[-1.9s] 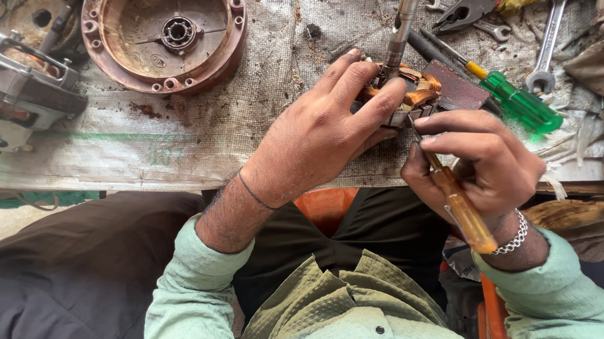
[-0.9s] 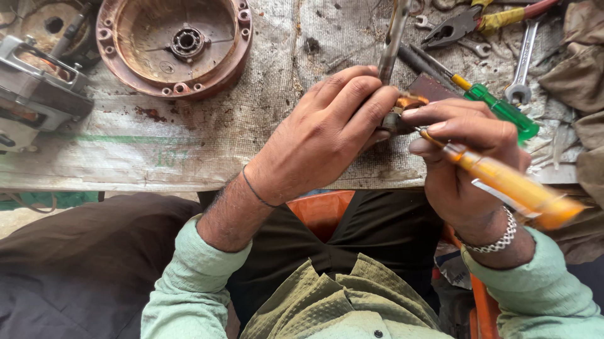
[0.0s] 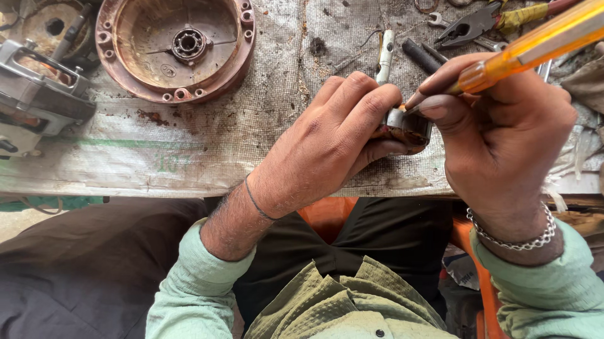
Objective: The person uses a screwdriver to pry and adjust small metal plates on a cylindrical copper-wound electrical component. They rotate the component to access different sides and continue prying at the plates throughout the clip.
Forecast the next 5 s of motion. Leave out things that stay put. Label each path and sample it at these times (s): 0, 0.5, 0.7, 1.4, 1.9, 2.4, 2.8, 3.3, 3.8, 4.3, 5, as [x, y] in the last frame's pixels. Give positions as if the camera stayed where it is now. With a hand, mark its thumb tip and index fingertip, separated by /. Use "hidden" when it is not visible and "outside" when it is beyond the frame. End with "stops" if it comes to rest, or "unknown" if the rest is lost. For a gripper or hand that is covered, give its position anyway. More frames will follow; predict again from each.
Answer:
orange-handled tester screwdriver: [514, 60] [535, 75] [531, 77] [522, 98] [535, 72] [546, 79] [536, 85] [537, 81] [549, 77] [535, 87] [519, 85]
left hand: [398, 150]/[392, 99] [401, 163]/[390, 92] [399, 169]/[387, 90] [391, 152]/[388, 96] [386, 150]/[388, 90] [388, 148]/[378, 88] [390, 152]/[386, 94] [390, 153]/[396, 95] [391, 153]/[397, 94] [393, 162]/[404, 105] [394, 160]/[406, 103]
right hand: [420, 93]/[434, 83] [459, 92]/[470, 84] [452, 89]/[466, 85] [430, 108]/[440, 101] [465, 94]/[458, 84] [469, 98]/[468, 90] [457, 94]/[459, 91] [456, 92]/[459, 94] [467, 93]/[471, 91] [452, 97]/[465, 101] [433, 106]/[444, 105]

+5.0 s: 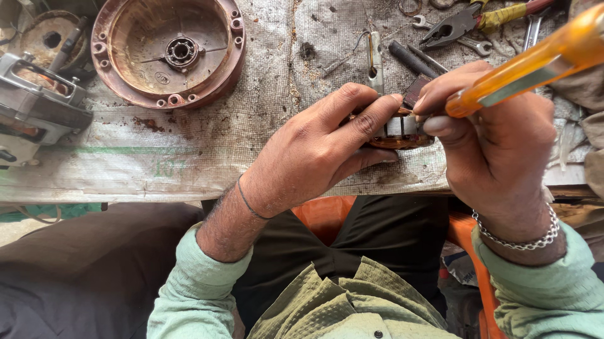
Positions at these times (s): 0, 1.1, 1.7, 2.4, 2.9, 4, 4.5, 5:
copper-wound motor stator with metal shaft: [391, 127] [395, 129] [395, 129] [375, 124] [374, 125] [380, 124] [380, 122] [385, 122]
orange-handled tester screwdriver: [500, 82] [492, 58] [473, 61] [517, 97] [510, 105] [521, 98] [519, 102] [524, 103]
left hand: [386, 159]/[394, 103] [390, 165]/[398, 104] [389, 164]/[398, 105] [353, 147]/[369, 92] [359, 146]/[372, 92] [371, 155]/[374, 87] [374, 154]/[380, 92] [369, 153]/[373, 92]
right hand: [420, 104]/[431, 104] [424, 103]/[431, 95] [421, 121]/[428, 115] [419, 106]/[433, 87] [417, 112]/[427, 94] [431, 109]/[445, 91] [418, 125]/[433, 112] [432, 111]/[446, 95]

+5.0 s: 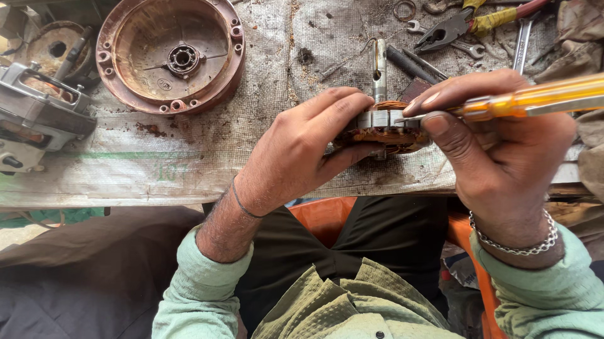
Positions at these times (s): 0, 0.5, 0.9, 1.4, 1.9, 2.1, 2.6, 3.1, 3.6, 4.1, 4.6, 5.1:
copper-wound motor stator with metal shaft: [381, 124] [391, 132] [388, 136] [384, 143] [380, 138] [382, 137] [385, 135] [387, 135] [388, 136] stops
orange-handled tester screwdriver: [514, 104] [521, 110] [525, 102] [538, 132] [521, 121] [521, 115] [526, 109] [520, 123] [514, 123] [524, 109] [540, 83] [563, 79]
left hand: [367, 155]/[369, 96] [376, 157]/[383, 102] [375, 164]/[372, 95] [378, 164]/[380, 114] [376, 163]/[381, 108] [377, 161]/[381, 106] [383, 170]/[378, 94] [384, 165]/[390, 99] stops
right hand: [427, 113]/[439, 97] [428, 114]/[440, 101] [436, 115]/[448, 102] [439, 133]/[458, 116] [423, 127]/[434, 117] [422, 132]/[432, 122] [430, 118]/[442, 103] [421, 128]/[431, 118] [420, 141]/[431, 128] [430, 121]/[440, 111] [479, 103]/[484, 105] [515, 94]/[511, 87]

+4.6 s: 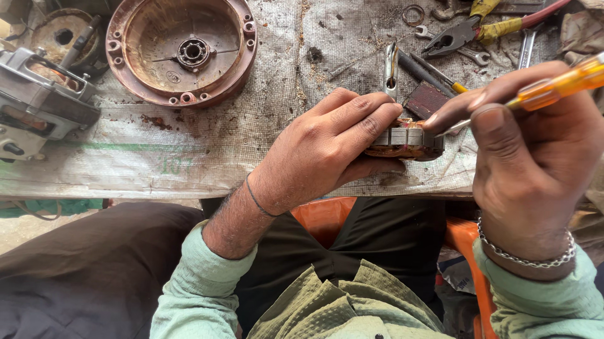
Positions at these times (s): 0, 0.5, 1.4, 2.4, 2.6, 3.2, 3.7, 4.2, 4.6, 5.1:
copper-wound motor stator with metal shaft: [396, 138] [397, 138] [400, 138] [408, 141] [409, 140] [406, 139] [406, 138] [403, 126] [403, 128] [394, 126]
orange-handled tester screwdriver: [547, 91] [570, 88] [546, 131] [527, 111] [555, 112] [535, 120] [541, 99] [545, 92] [547, 100] [538, 116]
left hand: [385, 171]/[400, 106] [387, 171]/[399, 106] [389, 168]/[401, 104] [391, 172]/[430, 108] [393, 171]/[429, 107] [395, 175]/[428, 106] [390, 173]/[425, 104] [389, 173]/[389, 97] [394, 157]/[396, 94] [395, 161]/[385, 104]
right hand: [487, 109]/[491, 111] [523, 101]/[518, 94] [466, 109]/[479, 106] [460, 112]/[466, 111] [482, 115]/[501, 108] [457, 117]/[461, 120] [460, 119]/[480, 108] [467, 108]/[485, 98] [471, 108]/[491, 100] [457, 114]/[473, 102]

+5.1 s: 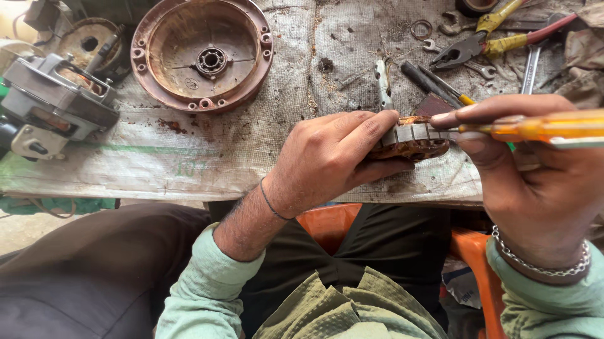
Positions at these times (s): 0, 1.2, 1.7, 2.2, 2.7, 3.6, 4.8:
orange-handled tester screwdriver: [543, 129] [539, 178] [538, 178] [538, 183] [533, 181] [539, 185] [540, 191]
left hand: [402, 169]/[393, 114] [397, 165]/[396, 112] [394, 166]/[395, 112] [397, 166]/[398, 108] [395, 166]/[398, 107] [393, 160]/[394, 106] [392, 160]/[393, 107]
right hand: [464, 125]/[479, 113] [466, 146]/[486, 142] [462, 144]/[479, 141] [460, 151]/[478, 143] [450, 152]/[468, 143] [461, 153]/[476, 144] [467, 156]/[481, 147]

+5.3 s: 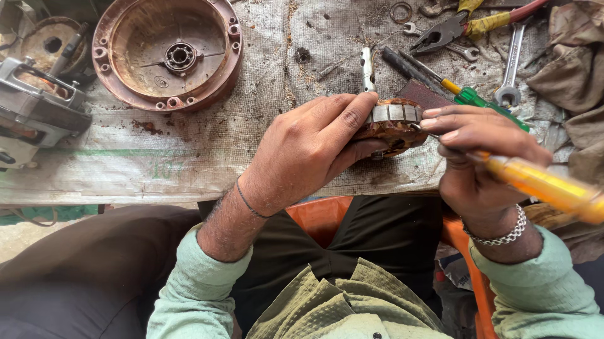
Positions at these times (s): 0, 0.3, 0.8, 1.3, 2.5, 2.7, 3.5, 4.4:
orange-handled tester screwdriver: [517, 172] [535, 159] [536, 161] [514, 179] [526, 145] [524, 147] [524, 162] [511, 152]
left hand: [376, 148]/[375, 93] [377, 148]/[376, 96] [381, 151]/[385, 91] [385, 152]/[394, 91] [386, 147]/[385, 94] [387, 151]/[386, 95] [384, 158]/[377, 98] [384, 149]/[394, 88]
right hand: [441, 137]/[458, 131] [462, 122]/[479, 121] [466, 130]/[488, 125] [439, 142]/[459, 134] [440, 124]/[466, 113] [437, 127]/[463, 119] [449, 145]/[473, 127] [433, 127]/[454, 122]

